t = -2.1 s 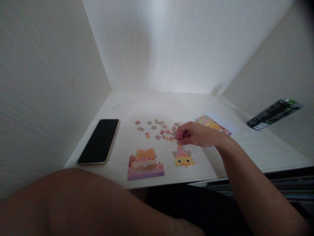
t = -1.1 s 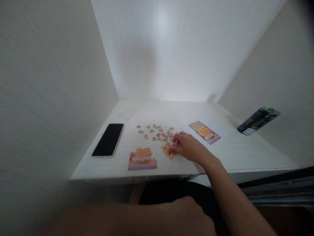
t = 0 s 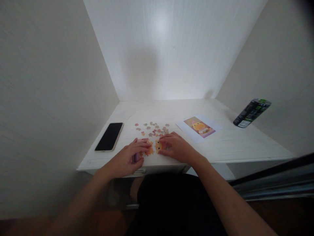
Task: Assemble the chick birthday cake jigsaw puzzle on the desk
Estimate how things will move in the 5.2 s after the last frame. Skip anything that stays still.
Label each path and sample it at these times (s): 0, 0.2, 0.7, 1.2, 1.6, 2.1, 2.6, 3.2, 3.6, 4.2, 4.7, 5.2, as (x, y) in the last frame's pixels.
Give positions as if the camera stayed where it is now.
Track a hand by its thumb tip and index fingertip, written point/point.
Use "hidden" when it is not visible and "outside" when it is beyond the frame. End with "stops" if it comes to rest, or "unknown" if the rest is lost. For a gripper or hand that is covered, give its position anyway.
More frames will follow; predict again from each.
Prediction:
left hand: (144, 160)/(152, 151) (147, 160)/(153, 151) (145, 156)/(152, 151) (145, 156)/(153, 149) (145, 157)/(154, 149) (146, 158)/(153, 149) (146, 160)/(153, 150) (146, 160)/(153, 148) (146, 159)/(153, 147) (148, 160)/(152, 144) (153, 160)/(154, 144) (156, 164)/(155, 144)
right hand: (159, 152)/(158, 145) (160, 152)/(158, 144) (157, 153)/(154, 146) (154, 156)/(153, 147) (155, 154)/(153, 150) (155, 154)/(154, 150) (155, 154)/(155, 149) (155, 154)/(153, 150) (154, 154)/(154, 145) stops

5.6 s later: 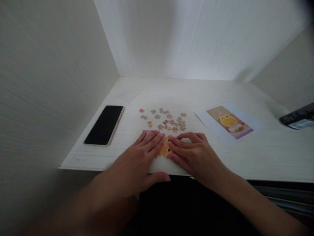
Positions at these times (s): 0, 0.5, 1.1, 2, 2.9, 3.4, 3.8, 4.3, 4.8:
left hand: (171, 182)/(167, 141) (169, 177)/(166, 140) (168, 176)/(166, 142) (167, 175)/(165, 142) (167, 173)/(167, 143) (166, 175)/(166, 143) (166, 174)/(166, 142) (158, 163)/(167, 150) (158, 167)/(167, 157)
right hand: (171, 154)/(168, 147) (172, 155)/(168, 144) (170, 140)/(166, 131) (169, 140)/(166, 140) (169, 162)/(164, 153) (171, 162)/(165, 153) (170, 163)/(165, 158) (170, 153)/(169, 152) (169, 152)/(168, 150)

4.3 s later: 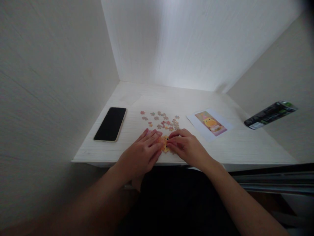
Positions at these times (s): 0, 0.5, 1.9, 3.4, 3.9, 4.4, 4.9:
right hand: (169, 146)/(168, 145) (168, 145)/(167, 144) (169, 145)/(167, 145) (167, 144)/(165, 139) (167, 144)/(164, 142) stops

